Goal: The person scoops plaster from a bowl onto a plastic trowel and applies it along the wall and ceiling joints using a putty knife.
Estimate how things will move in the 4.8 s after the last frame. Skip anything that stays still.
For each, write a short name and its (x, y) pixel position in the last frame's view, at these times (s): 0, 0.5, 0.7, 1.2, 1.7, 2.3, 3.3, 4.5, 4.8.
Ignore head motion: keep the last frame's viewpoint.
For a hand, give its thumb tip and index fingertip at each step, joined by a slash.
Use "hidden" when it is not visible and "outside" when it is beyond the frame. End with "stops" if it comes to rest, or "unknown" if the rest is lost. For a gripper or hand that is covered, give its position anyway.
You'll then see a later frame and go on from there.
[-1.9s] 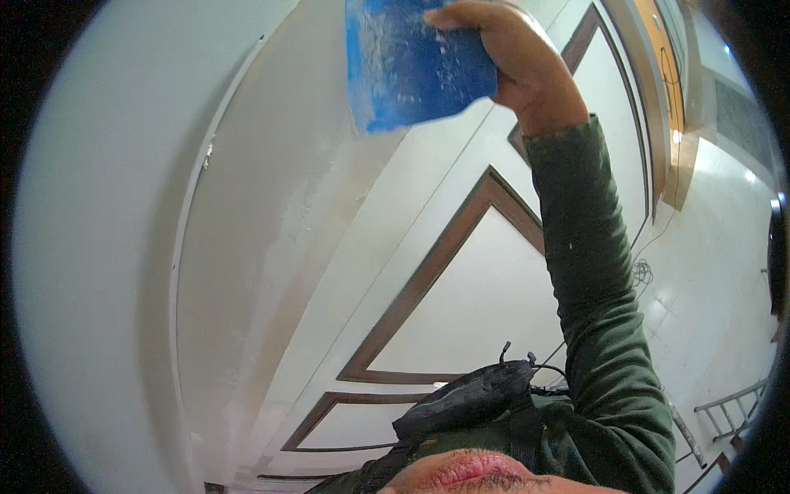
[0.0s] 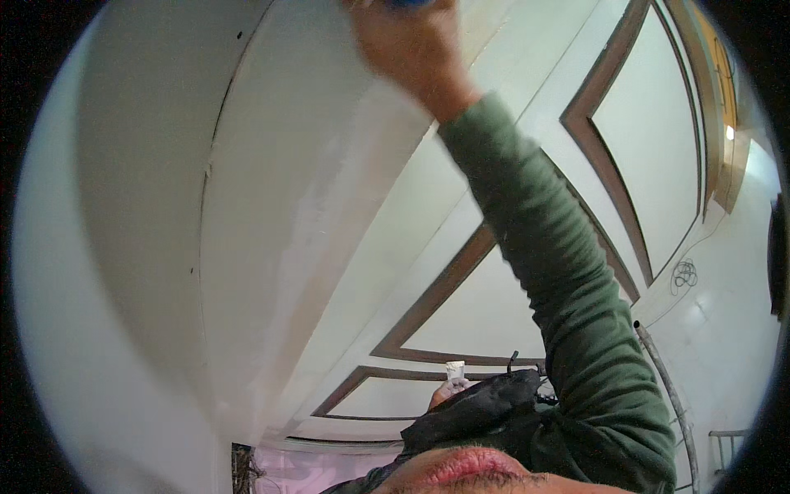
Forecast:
blue plastic trowel: (409, 4) (374, 284) (521, 246) (548, 254) (530, 320) (502, 345) (500, 389) (507, 372) (517, 374)
putty knife with teal handle: (456, 377) (461, 383) (475, 380) (484, 380) (493, 370) (574, 378) (532, 417) (575, 411) (528, 432)
left hand: (465, 390)/(469, 379) (466, 400)/(471, 389) (477, 393)/(484, 382) (491, 384)/(496, 374) (487, 346)/(502, 332) (474, 348)/(480, 341) (479, 369)/(496, 363) (484, 358)/(505, 349) (493, 357)/(514, 347)
right hand: (358, 8)/outside (393, 314)/(374, 268) (512, 310)/(507, 276) (540, 308)/(559, 259) (529, 349)/(534, 333) (562, 402)/(577, 381) (535, 440)/(533, 422) (566, 431)/(576, 410) (532, 423)/(533, 403)

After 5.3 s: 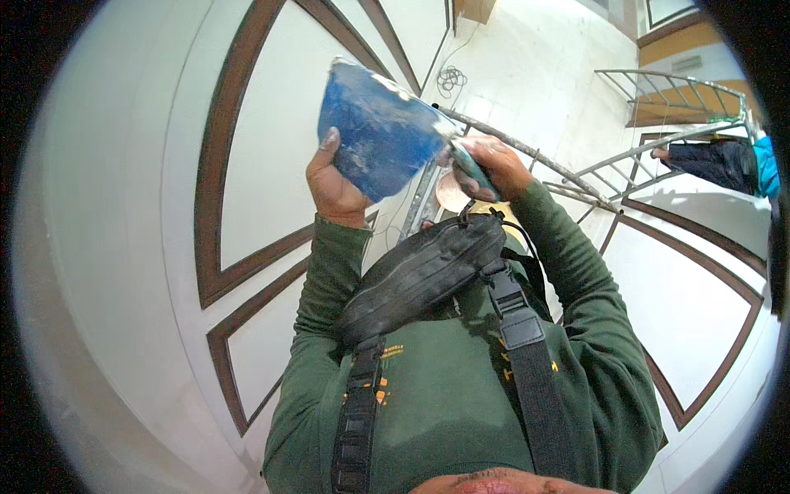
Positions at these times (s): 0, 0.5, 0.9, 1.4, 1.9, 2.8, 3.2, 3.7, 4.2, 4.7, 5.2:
blue plastic trowel: (380, 130) (337, 117) (331, 115) (343, 125) (342, 151) (327, 174) (326, 201) (328, 211) (339, 210) (344, 227) (348, 229)
putty knife with teal handle: (458, 153) (482, 143) (475, 143) (464, 137) (423, 121) hidden hidden hidden hidden hidden hidden
left hand: (333, 131)/(347, 111) (299, 136)/(289, 110) (298, 136)/(281, 110) (306, 133)/(301, 114) (310, 164)/(285, 142) (301, 190)/(278, 168) (295, 213)/(274, 200) (305, 226)/(275, 219) (316, 230)/(291, 220) (321, 247)/(298, 240) (325, 245)/(304, 235)
right hand: (470, 143)/(451, 162) (502, 157)/(496, 144) (488, 158)/(486, 141) (485, 153)/(483, 137) (448, 135)/(440, 121) outside unknown

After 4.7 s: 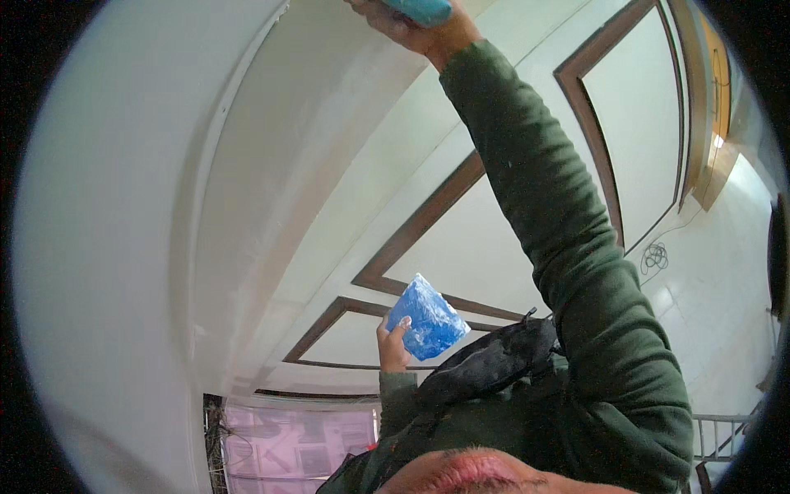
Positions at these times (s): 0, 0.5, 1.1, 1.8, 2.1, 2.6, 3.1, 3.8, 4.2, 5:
blue plastic trowel: (426, 320) (425, 322) (424, 319) (422, 326) (421, 325) (440, 328) (463, 306) (499, 332) (508, 337) (512, 349)
putty knife with teal handle: (413, 7) (422, 3) (386, 22) (319, 39) (363, 53) (528, 200) (569, 398) (524, 377) (527, 373) (522, 377)
left hand: (408, 319)/(405, 307) (409, 319)/(408, 308) (409, 319)/(407, 307) (404, 327)/(405, 319) (406, 324)/(406, 316) (416, 322)/(427, 315) (443, 305)/(457, 304) (499, 353)/(500, 351) (494, 342)/(499, 348) (501, 353)/(506, 360)
right hand: outside outside outside (320, 63)/(309, 60) (347, 17)/(335, 17) (529, 221)/(520, 194) (569, 395)/(569, 393) (517, 381)/(522, 381) (520, 374)/(522, 377) (514, 380)/(515, 382)

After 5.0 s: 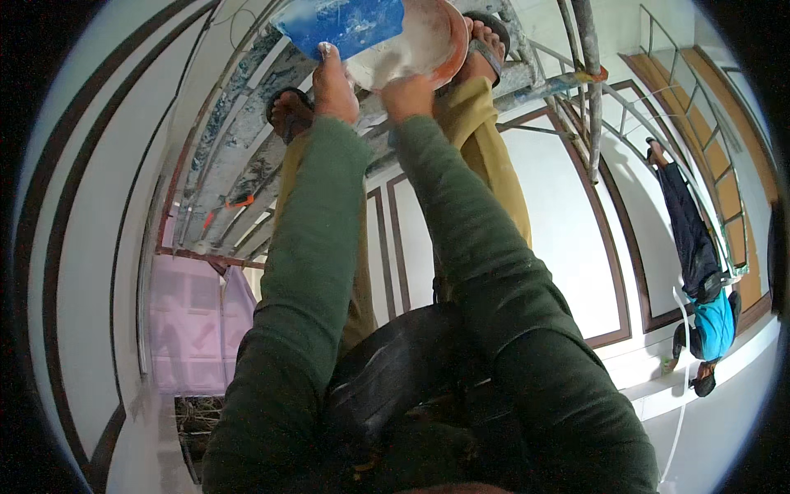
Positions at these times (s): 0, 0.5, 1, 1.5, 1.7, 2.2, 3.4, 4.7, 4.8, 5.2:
blue plastic trowel: (339, 21) (358, 10) (338, 25) (337, 23) (345, 13) (348, 11) (54, 328) hidden hidden hidden
putty knife with teal handle: (405, 72) (427, 46) (413, 58) (384, 53) (416, 69) (427, 64) hidden hidden hidden hidden
left hand: (322, 48)/(330, 54) (335, 35)/(348, 39) (318, 45)/(346, 53) (327, 50)/(353, 43) (333, 39)/(362, 33) (328, 49)/(354, 45) unknown
right hand: (390, 88)/(392, 90) (412, 67)/(412, 68) (390, 85)/(399, 73) (392, 77)/(393, 63) (413, 90)/(417, 90) (419, 95)/(421, 93) unknown

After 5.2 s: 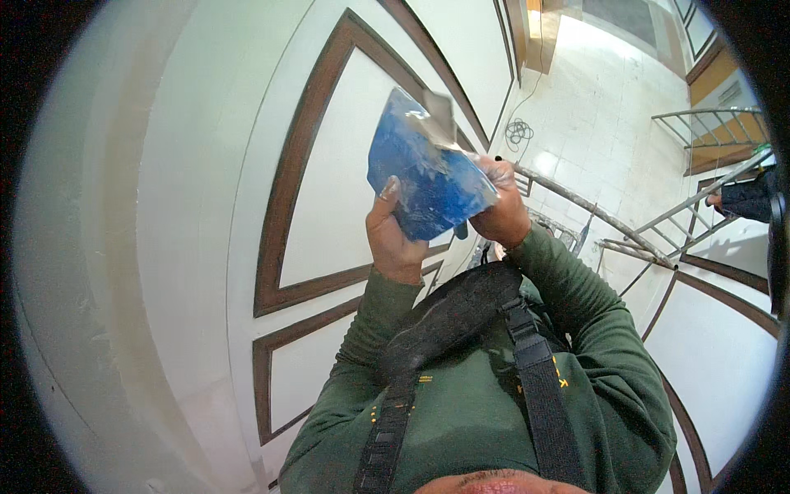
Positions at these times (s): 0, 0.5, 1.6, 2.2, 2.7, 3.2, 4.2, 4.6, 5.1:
blue plastic trowel: (426, 170) (421, 178) (395, 208) (390, 210) (388, 164) (373, 186) (359, 222) (350, 229) (356, 219)
putty knife with teal handle: (444, 127) (476, 203) (488, 180) (504, 161) (538, 103) outside hidden hidden hidden
left hand: (393, 181)/(409, 162) (388, 186)/(402, 166) (357, 207)/(363, 187) (349, 217)/(363, 200) (357, 176)/(363, 157) (356, 201)/(352, 184) (349, 238)/(348, 223) (339, 249)/(336, 237) (347, 235)/(342, 221)
right hand: (461, 169)/(444, 158) (473, 171)/(453, 174) (524, 174)/(502, 172) (450, 216)/(441, 205) (520, 127)/(534, 126) outside unknown

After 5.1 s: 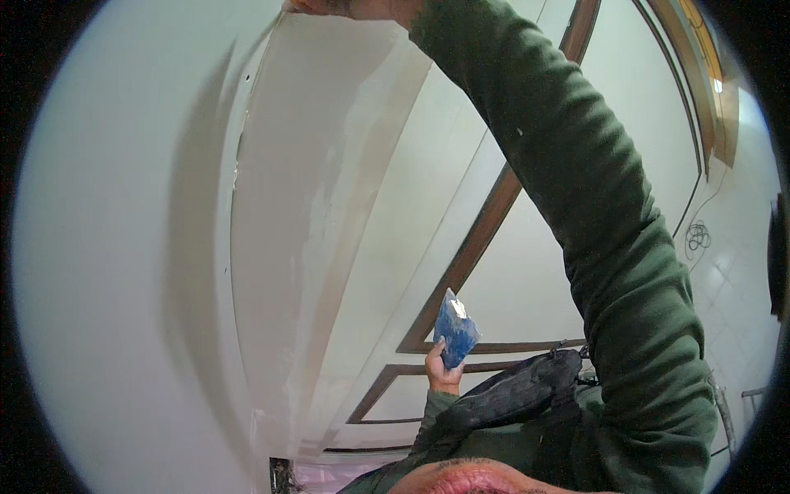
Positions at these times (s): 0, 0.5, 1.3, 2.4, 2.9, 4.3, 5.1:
blue plastic trowel: (456, 330) (454, 331) (454, 339) (449, 341) (452, 342) (453, 348) (466, 334)
putty knife with teal handle: (333, 4) (339, 15) (346, 30) (348, 4) (304, 31) (284, 111) (329, 34)
left hand: (443, 340)/(447, 328) (439, 340)/(444, 331) (441, 349)/(444, 340) (432, 351)/(440, 348) (438, 349)/(447, 345) (438, 353)/(446, 349) (450, 339)/(460, 336)
right hand: outside outside outside outside outside/(290, 6) (278, 107)/(278, 109) outside

